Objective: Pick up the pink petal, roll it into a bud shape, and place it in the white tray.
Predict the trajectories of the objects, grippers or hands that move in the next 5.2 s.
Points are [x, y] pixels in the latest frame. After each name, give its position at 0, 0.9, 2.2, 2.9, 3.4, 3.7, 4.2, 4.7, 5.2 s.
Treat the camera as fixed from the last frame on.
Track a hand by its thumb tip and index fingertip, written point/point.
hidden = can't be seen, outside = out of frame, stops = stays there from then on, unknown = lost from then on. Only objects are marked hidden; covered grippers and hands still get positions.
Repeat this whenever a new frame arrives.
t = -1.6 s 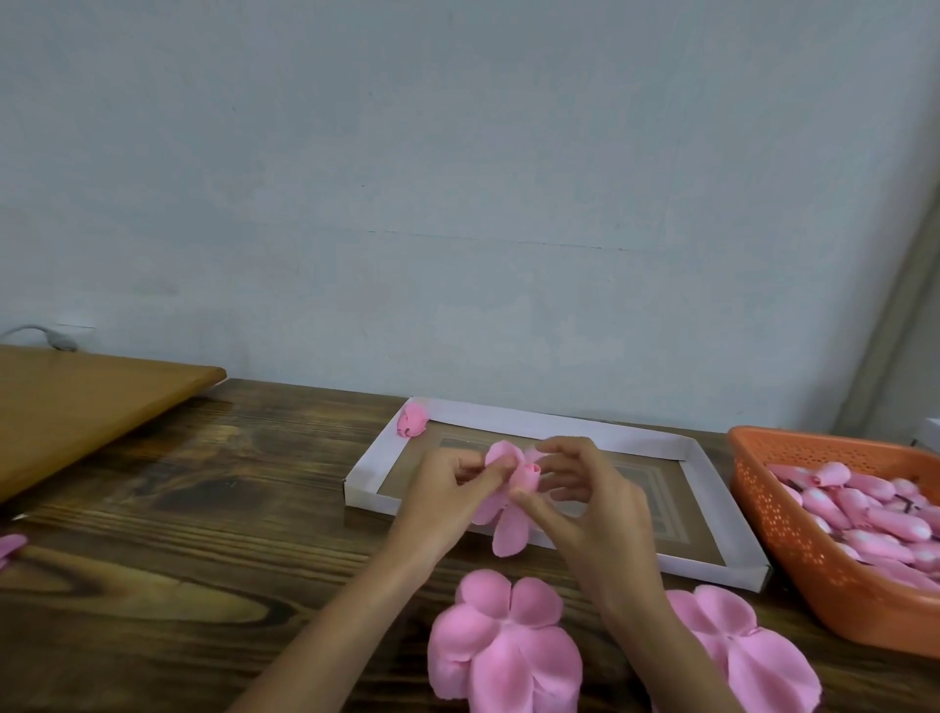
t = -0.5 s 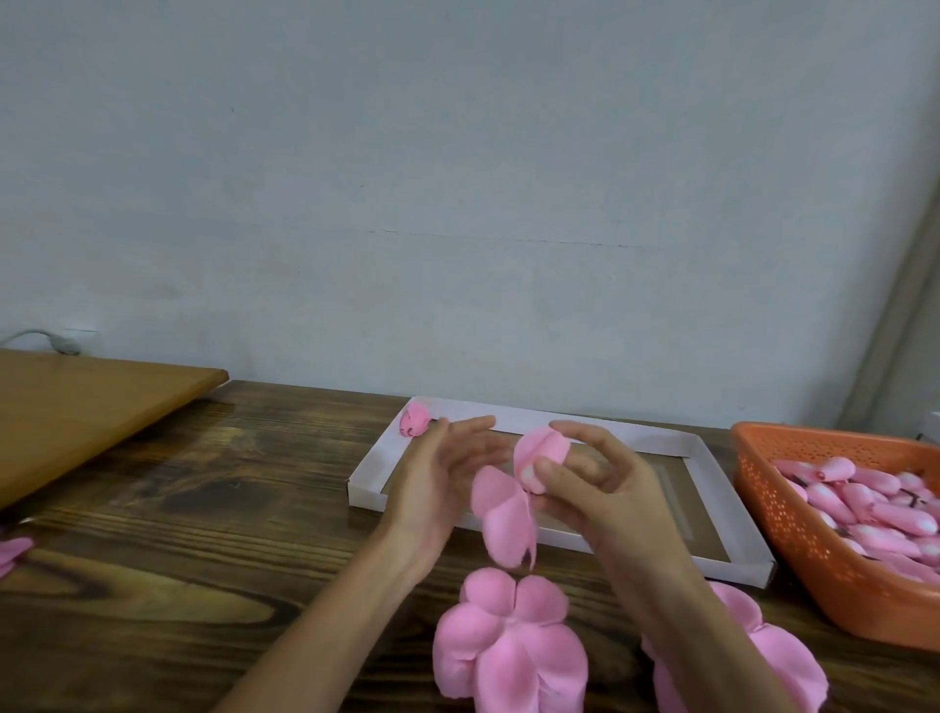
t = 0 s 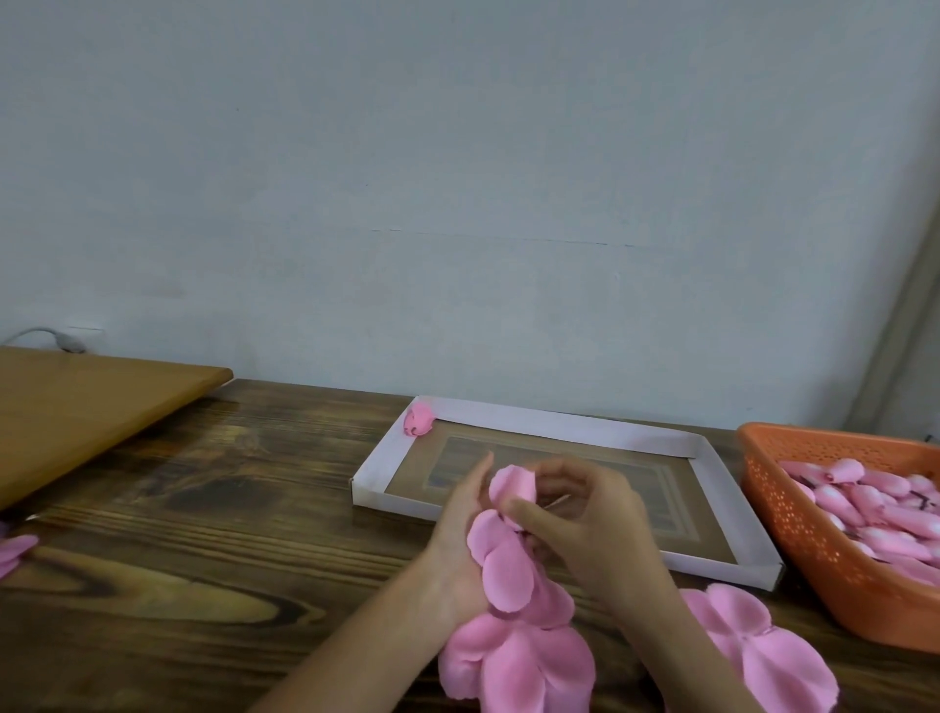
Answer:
pink foam rose bud: [508, 515] [477, 507] [517, 490] [527, 503] [499, 486] [492, 482] [507, 489] [519, 488] [520, 483]
left hand: [505, 454]/[561, 489] [475, 447]/[498, 483] [473, 424]/[551, 461] [533, 435]/[569, 467] [490, 425]/[513, 448] [480, 425]/[506, 450] [496, 425]/[523, 457] [522, 429]/[544, 463] [564, 485]/[561, 493]
right hand: [499, 504]/[516, 486] [503, 568]/[494, 555] [505, 496]/[522, 494] [514, 475]/[536, 481] [505, 565]/[512, 499] [517, 514]/[507, 505] [505, 496]/[519, 489] [514, 473]/[525, 473] [548, 478]/[571, 481]

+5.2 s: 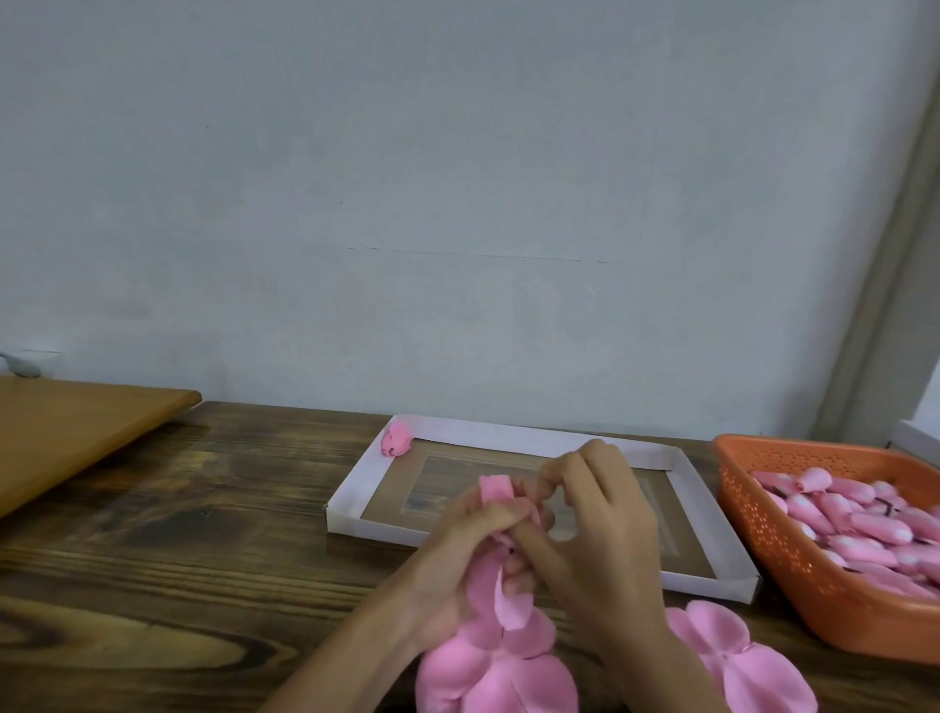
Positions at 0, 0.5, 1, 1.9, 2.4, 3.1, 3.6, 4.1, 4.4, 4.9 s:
pink foam rose bud: [498, 507] [514, 534] [517, 538] [454, 509] [463, 506] [477, 499] [474, 506] [480, 509] [470, 509] [488, 528]
left hand: [542, 508]/[539, 516] [557, 609]/[586, 541] [569, 579]/[564, 555] [493, 472]/[480, 492] [482, 469]/[508, 480] [507, 490]/[527, 480] [498, 489]/[539, 464] [535, 524]/[547, 500] [538, 526]/[503, 518] [545, 561]/[546, 529]
right hand: [526, 501]/[549, 503] [484, 520]/[498, 507] [516, 483]/[513, 477] [470, 555]/[463, 543] [486, 518]/[476, 518] [492, 517]/[483, 488] [479, 520]/[490, 506] [499, 509]/[504, 490] [514, 526]/[516, 507] [482, 553]/[469, 495]

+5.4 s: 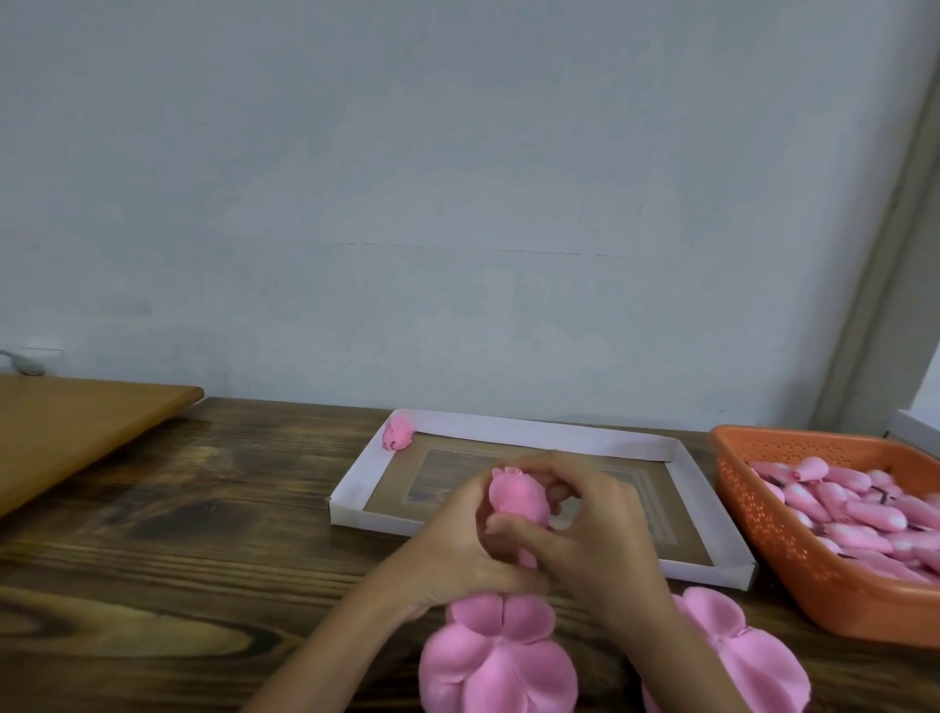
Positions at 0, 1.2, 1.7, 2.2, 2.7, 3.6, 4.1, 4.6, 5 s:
pink foam rose bud: [519, 500] [492, 504] [472, 489] [468, 498] [479, 501] [456, 484] [465, 485] [477, 500] [476, 490]
left hand: [551, 574]/[553, 471] [557, 527]/[527, 502] [527, 477]/[531, 490] [503, 455]/[516, 443] [506, 464]/[531, 451] [470, 441]/[487, 433] [484, 443]/[511, 443] [497, 455]/[537, 451] [535, 513]/[537, 467]
right hand: [492, 530]/[504, 481] [491, 517]/[489, 485] [527, 464]/[519, 474] [477, 510]/[487, 489] [503, 501]/[506, 494] [486, 524]/[509, 506] [497, 508]/[488, 493] [489, 499]/[488, 477] [519, 504]/[540, 498]

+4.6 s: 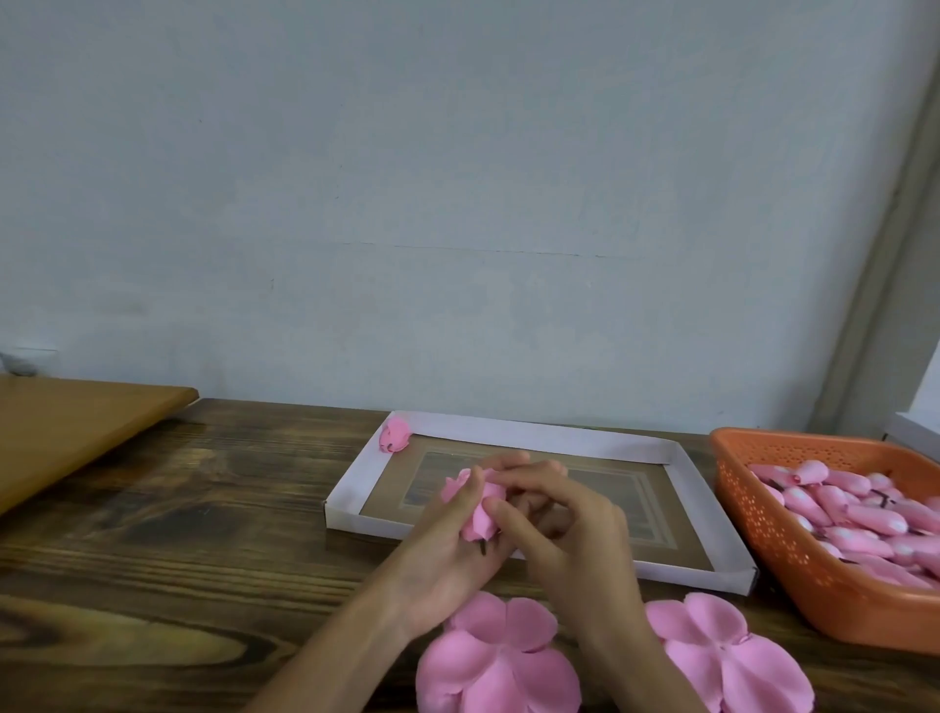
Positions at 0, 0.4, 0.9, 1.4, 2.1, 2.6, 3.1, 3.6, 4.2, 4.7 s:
pink foam rose bud: [476, 506] [474, 495] [474, 515] [475, 534] [475, 529] [488, 528] [483, 510] [470, 510] [464, 507] [446, 497]
left hand: [496, 459]/[536, 455] [534, 519]/[537, 472] [537, 547]/[553, 524] [520, 520]/[563, 511] [506, 509]/[569, 519] [510, 491]/[565, 503] [547, 529]/[522, 517] [543, 517]/[505, 533] [510, 523]/[487, 542] [491, 488]/[452, 521]
right hand: [487, 504]/[487, 482] [518, 510]/[539, 504] [491, 517]/[479, 501] [483, 525]/[480, 519] [519, 533]/[513, 547] [511, 517]/[507, 502] [502, 496]/[497, 481] [481, 526]/[474, 512] [478, 530]/[459, 510] [471, 622]/[487, 605]

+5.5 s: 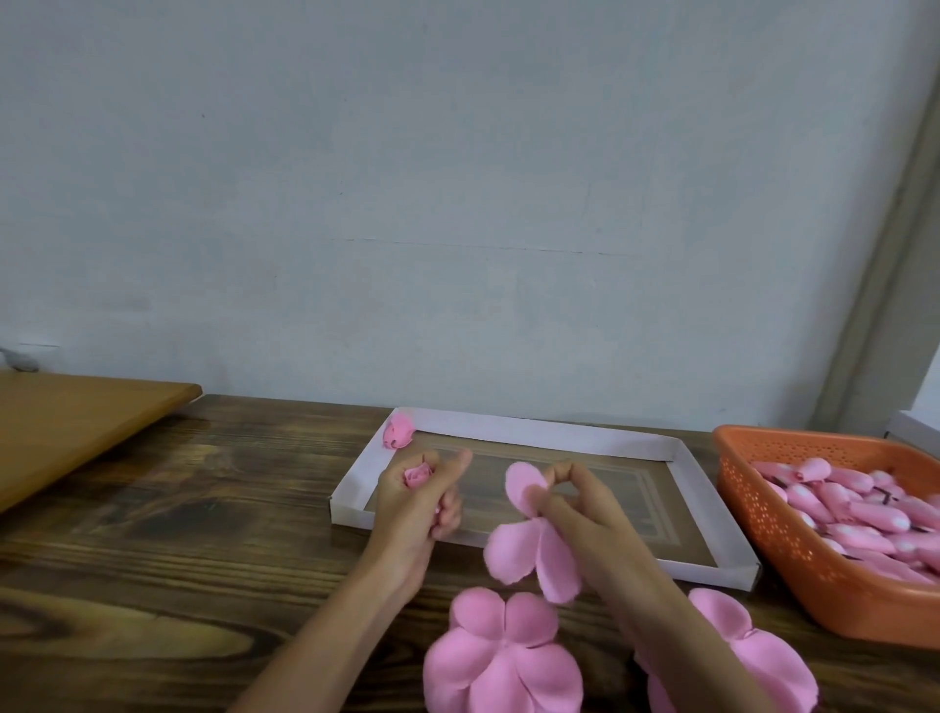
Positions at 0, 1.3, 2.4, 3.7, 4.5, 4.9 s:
pink foam rose bud: [419, 476] [448, 493] [452, 482] [503, 477] [540, 465] [521, 485]
pink five-lobed petal piece: [536, 532] [500, 523] [491, 532] [521, 525] [514, 504] [485, 501]
left hand: [472, 456]/[433, 497] [458, 433]/[470, 460] [497, 448]/[490, 485] [505, 479]/[511, 471] [489, 483]/[491, 476] [482, 462]/[471, 446]
right hand: [531, 493]/[538, 499] [507, 507]/[506, 511] [479, 503]/[491, 499] [499, 500]/[511, 477] [523, 491]/[535, 466] [500, 510]/[515, 476]

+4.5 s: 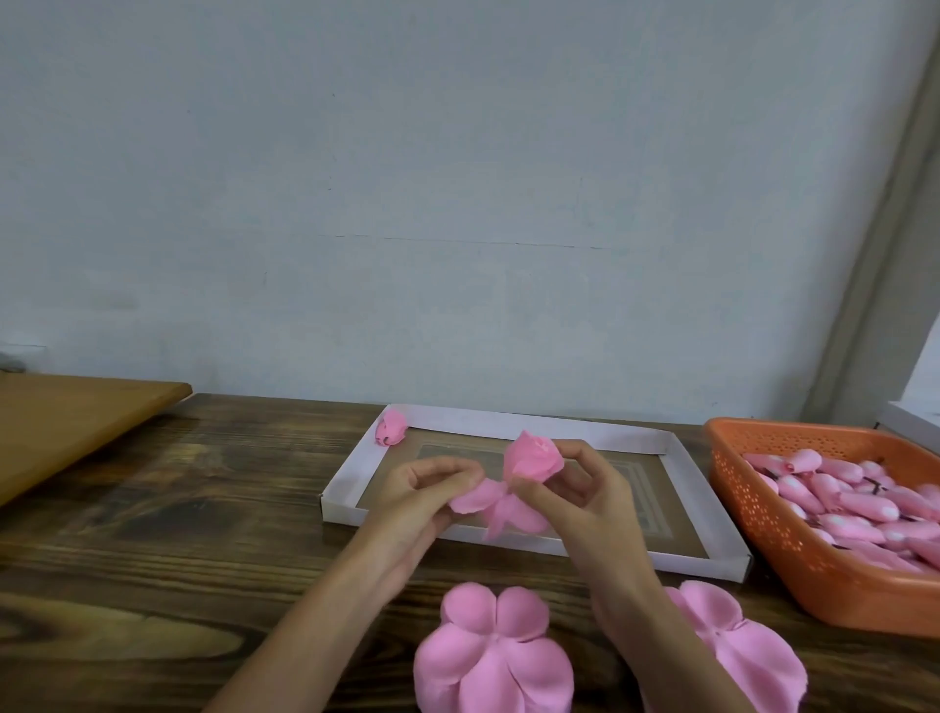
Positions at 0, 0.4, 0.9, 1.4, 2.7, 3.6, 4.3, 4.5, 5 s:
pink foam rose bud: [532, 459] [512, 479] [497, 489] [552, 445] [558, 453] [507, 487] [513, 473] [523, 469] [532, 472]
pink five-lobed petal piece: [505, 498] [476, 496] [470, 504] [517, 491] [528, 504] [479, 512] [494, 522] [499, 518] [499, 503]
left hand: [480, 478]/[482, 471] [474, 457]/[462, 441] [486, 458]/[474, 452] [463, 433]/[466, 443] [506, 494]/[514, 471] [482, 449]/[484, 452] [486, 448]/[502, 461] [489, 452]/[508, 451] [496, 458]/[489, 454]
right hand: [514, 485]/[526, 460] [491, 505]/[505, 470] [483, 515]/[494, 478] [531, 463]/[538, 443] [553, 480]/[522, 470] [492, 509]/[490, 471] [500, 503]/[509, 467] [508, 495]/[522, 442] [516, 494]/[526, 466]

